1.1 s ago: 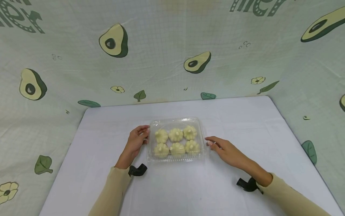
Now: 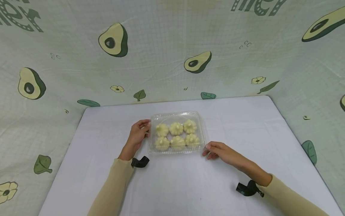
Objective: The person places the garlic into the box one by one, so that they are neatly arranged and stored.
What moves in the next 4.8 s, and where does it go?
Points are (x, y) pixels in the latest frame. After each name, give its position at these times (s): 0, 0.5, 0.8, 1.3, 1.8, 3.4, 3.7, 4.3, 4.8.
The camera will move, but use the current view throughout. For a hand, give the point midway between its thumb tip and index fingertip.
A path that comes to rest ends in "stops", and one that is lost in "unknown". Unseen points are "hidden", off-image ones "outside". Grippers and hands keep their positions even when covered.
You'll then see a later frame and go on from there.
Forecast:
left hand: (150, 123) (150, 122) (151, 122) (150, 129) (150, 144) (155, 151) stops

